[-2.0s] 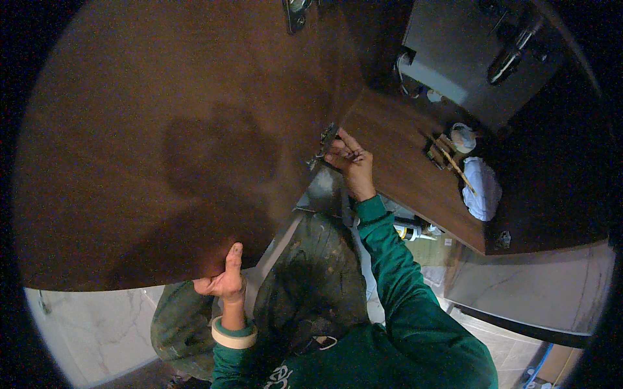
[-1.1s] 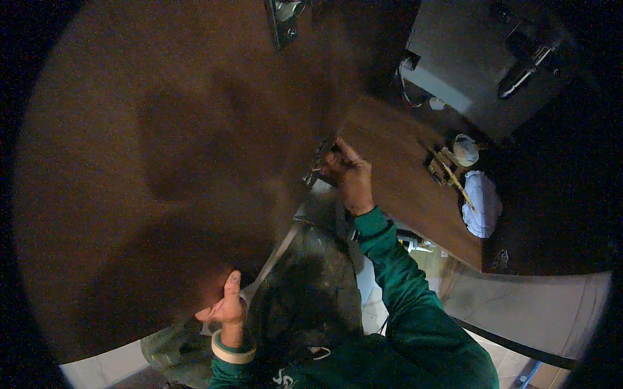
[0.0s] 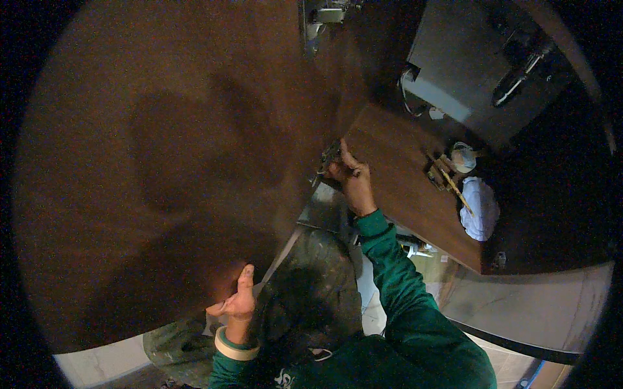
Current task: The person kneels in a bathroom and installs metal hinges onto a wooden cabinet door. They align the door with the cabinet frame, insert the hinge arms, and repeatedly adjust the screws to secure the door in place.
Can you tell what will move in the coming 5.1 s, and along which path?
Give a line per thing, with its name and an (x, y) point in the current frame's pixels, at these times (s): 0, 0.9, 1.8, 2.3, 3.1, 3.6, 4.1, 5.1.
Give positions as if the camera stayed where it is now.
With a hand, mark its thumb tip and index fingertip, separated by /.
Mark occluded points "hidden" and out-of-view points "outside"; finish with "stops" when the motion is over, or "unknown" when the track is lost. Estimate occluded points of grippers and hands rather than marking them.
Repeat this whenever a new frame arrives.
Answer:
brown wooden cabinet door with metal hinges: (185, 170) (208, 126) (364, 132) (216, 135) (210, 133) (200, 132) (195, 135) (192, 135)
left hand: (242, 268)/(224, 264) (264, 265)/(257, 259) (298, 318)/(266, 271) (233, 283)/(230, 270) (215, 260)/(217, 259) (222, 260)/(214, 254) (241, 260)/(229, 259) (235, 251)/(214, 243)
right hand: (329, 168)/(339, 141) (336, 168)/(337, 158) (368, 253)/(360, 218) (246, 263)/(275, 182) (355, 16)/(363, 9) (352, 24)/(365, 10) (340, 19)/(369, 3) (345, 20)/(364, 5)

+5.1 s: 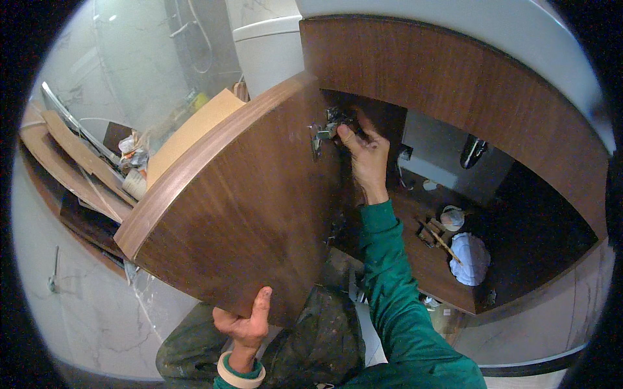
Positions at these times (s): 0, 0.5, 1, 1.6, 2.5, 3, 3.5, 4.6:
brown wooden cabinet door with metal hinges: (238, 209) (237, 212) (232, 211) (230, 211) (242, 216) (249, 218) (267, 233) (279, 236)
left hand: (264, 292)/(249, 283) (263, 293)/(250, 286) (264, 296)/(236, 283) (262, 302)/(231, 294) (274, 301)/(247, 287) (274, 300)/(251, 285) (301, 304)/(289, 299) (297, 313)/(294, 306)
right hand: (337, 129)/(351, 112) (336, 129)/(351, 113) (337, 129)/(354, 117) (338, 128)/(352, 128) (341, 129)/(357, 127) (342, 126)/(350, 121) (343, 125)/(349, 121) (354, 143)/(366, 134)

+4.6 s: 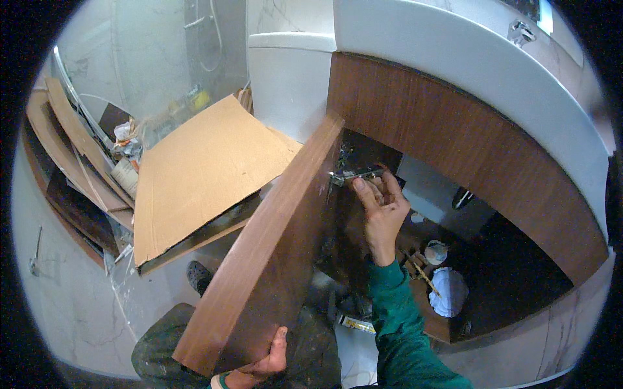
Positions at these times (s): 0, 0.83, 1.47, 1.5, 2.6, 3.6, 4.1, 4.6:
brown wooden cabinet door with metal hinges: (273, 258) (274, 256) (263, 252) (262, 252) (266, 253) (284, 244) (268, 255) (281, 251)
left hand: (285, 332)/(281, 325) (278, 328)/(277, 321) (270, 331)/(245, 311) (270, 332)/(244, 312) (292, 328)/(287, 327) (299, 321)/(292, 320) (288, 325)/(282, 318) (296, 323)/(291, 323)
right hand: (358, 179)/(370, 170) (357, 168)/(361, 153) (340, 176)/(358, 156) (340, 176)/(358, 155) (336, 170)/(349, 155) (366, 144)/(370, 136) (362, 113)/(364, 110) (362, 159)/(355, 157)

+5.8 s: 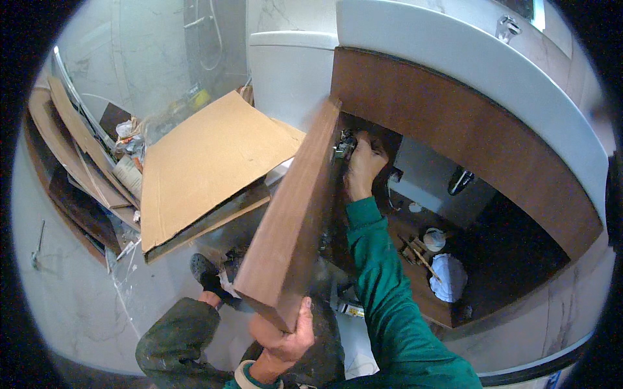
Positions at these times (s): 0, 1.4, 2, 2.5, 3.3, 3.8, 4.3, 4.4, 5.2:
brown wooden cabinet door with metal hinges: (297, 219) (289, 221) (273, 226) (268, 216) (267, 214) (257, 223) (271, 231) (277, 235) (256, 224)
left hand: (304, 302)/(295, 299) (304, 301)/(299, 303) (299, 309)/(283, 294) (301, 304)/(282, 286) (278, 299)/(253, 279) (278, 304)/(261, 287) (280, 308)/(266, 290) (284, 311)/(275, 292) (270, 299)/(259, 278)
right hand: (359, 133)/(358, 137) (333, 160)/(347, 142) (347, 154)/(361, 136) (342, 150)/(356, 131) (348, 147)/(360, 133) (349, 148)/(363, 132) (352, 152)/(364, 136) (353, 152)/(367, 136) (348, 151)/(360, 137)

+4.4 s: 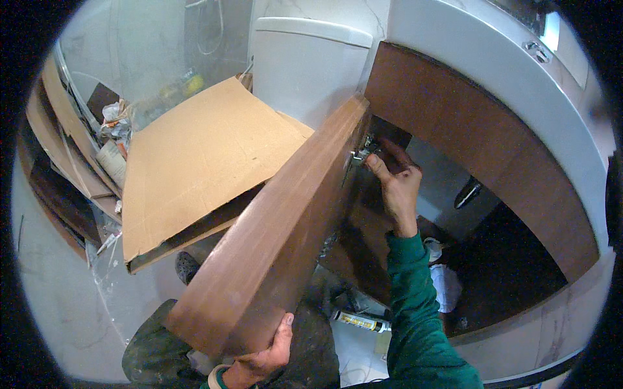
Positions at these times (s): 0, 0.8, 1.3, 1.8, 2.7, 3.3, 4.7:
brown wooden cabinet door with metal hinges: (277, 243) (256, 231) (249, 219) (247, 224) (254, 226) (264, 223) (257, 237)
left hand: (285, 327)/(276, 308) (271, 317)/(259, 294) (238, 306)/(222, 277) (237, 316)/(216, 290) (253, 315)/(238, 283) (263, 312)/(225, 295) (255, 322)/(250, 300)

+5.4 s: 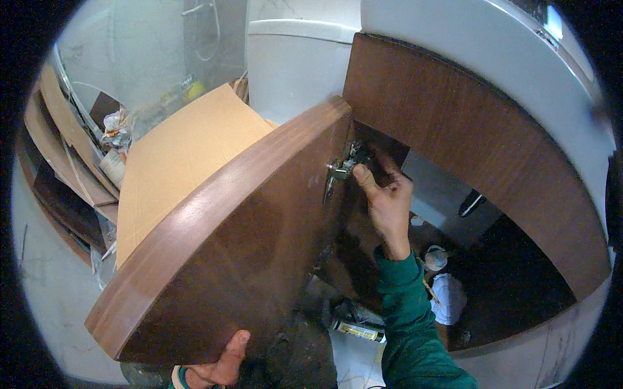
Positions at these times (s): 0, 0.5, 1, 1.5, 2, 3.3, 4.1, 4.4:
brown wooden cabinet door with metal hinges: (238, 248) (245, 251) (247, 246) (238, 244) (251, 247) (212, 261) (210, 260) (219, 235)
left hand: (243, 338)/(230, 312) (251, 338)/(217, 320) (245, 327)/(194, 314) (231, 321)/(211, 315) (238, 317)/(227, 310) (243, 331)/(225, 323) (235, 338)/(202, 324) (233, 333)/(197, 300)
right hand: (355, 167)/(367, 148) (357, 162)/(368, 150) (378, 125)/(382, 121) (372, 131)/(370, 130) (353, 170)/(364, 151) (329, 247)/(330, 241) stops

